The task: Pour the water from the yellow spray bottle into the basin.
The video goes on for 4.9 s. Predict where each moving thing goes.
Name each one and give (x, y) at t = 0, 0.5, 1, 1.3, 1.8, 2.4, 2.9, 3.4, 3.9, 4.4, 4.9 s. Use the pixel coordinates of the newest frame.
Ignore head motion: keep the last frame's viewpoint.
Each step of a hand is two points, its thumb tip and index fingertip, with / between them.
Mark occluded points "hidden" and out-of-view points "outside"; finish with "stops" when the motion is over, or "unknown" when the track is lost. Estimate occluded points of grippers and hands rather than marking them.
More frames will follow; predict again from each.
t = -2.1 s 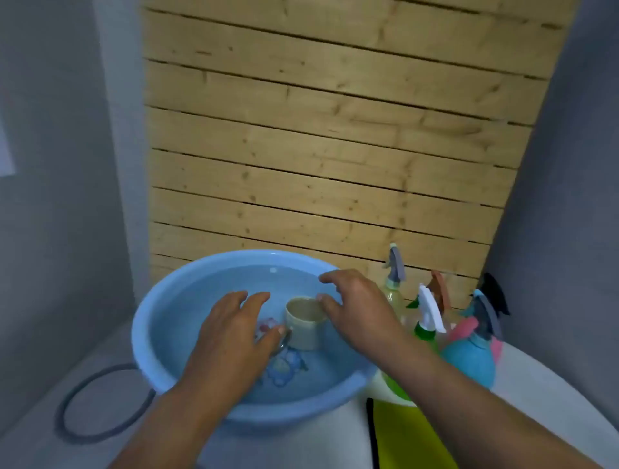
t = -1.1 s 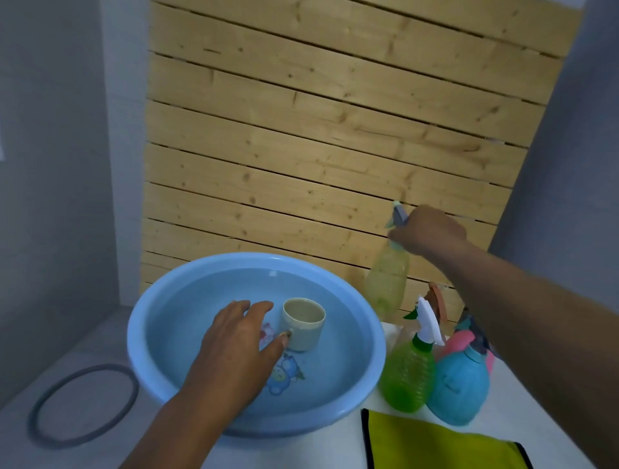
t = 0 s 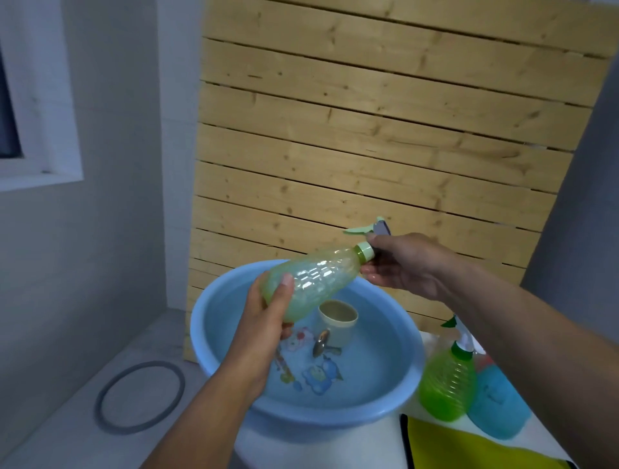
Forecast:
translucent yellow spray bottle body: (311, 280) (310, 278) (314, 284) (321, 285) (294, 281) (269, 272) (275, 275) (281, 273) (277, 270) (277, 272) (289, 284)
gray and light green spray head with tube: (376, 230) (378, 233) (375, 231) (379, 223) (390, 192) (403, 199) (381, 210) (356, 218) (304, 274) (261, 292) (261, 292)
cream mug with metallic handle: (336, 324) (336, 324) (336, 324) (336, 324) (336, 324) (336, 324) (336, 324) (336, 324) (321, 312) (307, 300) (318, 306)
left hand: (287, 276)/(282, 269) (315, 299)/(275, 259) (340, 318)/(270, 250) (334, 317)/(288, 269) (247, 265)/(268, 278) (228, 268)/(229, 275) (238, 268)/(244, 273) (245, 264)/(243, 267) (252, 264)/(240, 270) (262, 268)/(245, 275) (305, 306)/(280, 287)
right hand: (363, 239)/(359, 256) (346, 240)/(357, 255) (344, 245)/(356, 253) (350, 239)/(360, 246) (369, 205)/(371, 213) (385, 195)/(386, 202) (365, 214)/(366, 220) (340, 225)/(343, 233) (288, 293)/(295, 287) (312, 307)/(327, 304) (331, 315)/(336, 326)

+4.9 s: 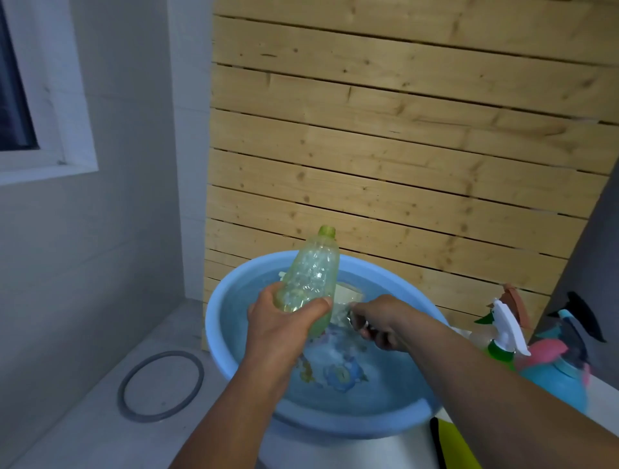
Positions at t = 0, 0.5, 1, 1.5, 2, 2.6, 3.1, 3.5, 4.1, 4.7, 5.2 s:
translucent yellow spray bottle body: (311, 278) (310, 286) (315, 305) (317, 316) (318, 318) (319, 318) stops
cream mug with metallic handle: (345, 304) (356, 309) (373, 313) (425, 265) (493, 261) (513, 250) (522, 265) (524, 273) (514, 275) (511, 282) (506, 267)
left hand: (329, 301)/(299, 280) (336, 325)/(293, 290) (337, 346)/(298, 298) (334, 357)/(300, 305) (331, 359)/(304, 300) (333, 361)/(306, 304) (330, 363)/(303, 304) (328, 363)/(302, 305) (327, 363)/(301, 304) (330, 366)/(303, 308) (328, 363)/(302, 309)
right hand: (353, 310)/(360, 322) (372, 303)/(381, 319) (388, 309)/(400, 315) (395, 258)/(424, 272) (402, 251)/(443, 257) (398, 249)/(439, 255) (399, 250)/(440, 257) (399, 251)/(440, 255) (400, 252)/(438, 265) (400, 254)/(432, 272) (400, 254)/(433, 270)

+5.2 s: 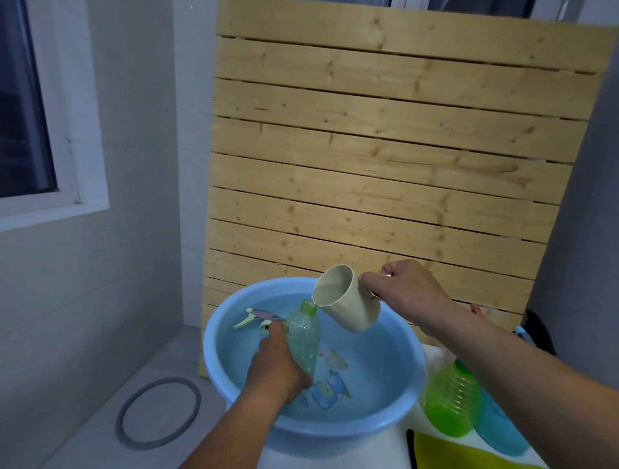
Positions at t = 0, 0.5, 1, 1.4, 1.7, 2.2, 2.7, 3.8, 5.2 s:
cream mug with metallic handle: (345, 298) (348, 299) (348, 298) (347, 296) (346, 294) (347, 293) (347, 292) (344, 287) (333, 282)
right hand: (366, 281)/(390, 294) (367, 279)/(389, 289) (366, 276)/(389, 286) (365, 274)/(385, 284) (364, 273)/(383, 284) (361, 271)/(380, 285) (362, 270)/(383, 283) (361, 268)/(379, 281) (349, 267)/(368, 277)

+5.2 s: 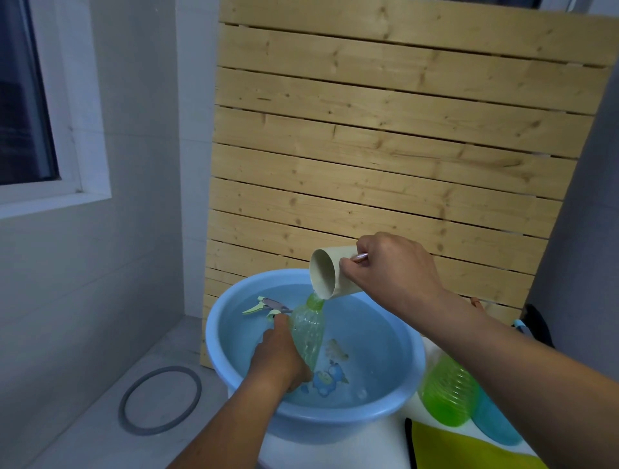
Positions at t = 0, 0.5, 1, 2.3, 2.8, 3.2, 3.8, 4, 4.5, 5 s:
cream mug with metallic handle: (336, 272) (331, 268) (345, 288) (335, 317) (337, 299) (338, 297) stops
right hand: (351, 257)/(371, 268) (341, 257)/(364, 267) (354, 276)/(369, 283) (359, 306)/(377, 315) (359, 287)/(389, 297) (360, 284)/(386, 291) (361, 282)/(385, 296) stops

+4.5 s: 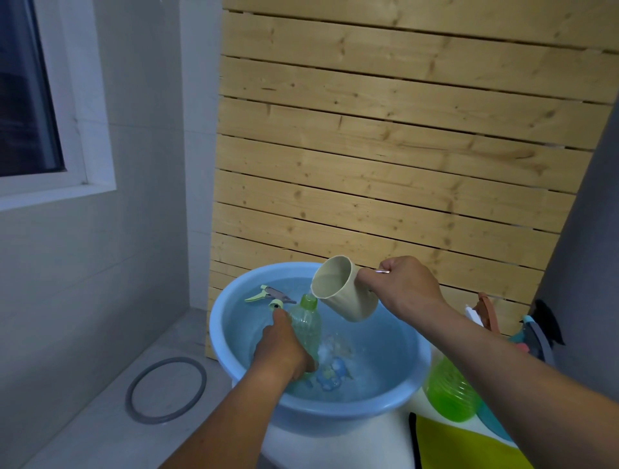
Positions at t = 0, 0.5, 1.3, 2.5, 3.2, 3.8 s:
translucent yellow spray bottle body: (305, 337) (305, 337) (306, 337) (307, 339) (307, 339) (300, 318)
cream mug with metallic handle: (343, 288) (344, 288) (344, 283) (340, 273) (334, 270) (338, 303)
left hand: (314, 364)/(287, 318) (315, 365)/(287, 317) (314, 366)/(288, 318) (316, 367)/(289, 319) (317, 366)/(291, 319) (324, 336)/(294, 301)
right hand: (363, 273)/(386, 288) (363, 273)/(390, 287) (365, 270)/(392, 282) (362, 263)/(390, 278) (356, 261)/(384, 276) (345, 290)/(355, 290)

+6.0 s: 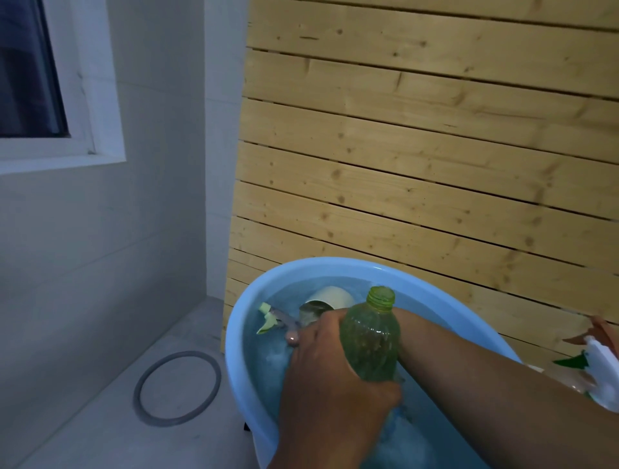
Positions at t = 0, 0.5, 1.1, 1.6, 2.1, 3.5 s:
translucent yellow spray bottle body: (368, 350) (367, 350) (364, 353) (362, 353) (361, 357) (372, 375)
gray and light green spray head with tube: hidden hidden (339, 262) (435, 120) (521, 45) (417, 293)
left hand: (399, 389)/(365, 321) (402, 393)/(374, 306) (394, 390)/(357, 322) (395, 376)/(343, 325) (394, 381)/(342, 339) (396, 402)/(358, 345)

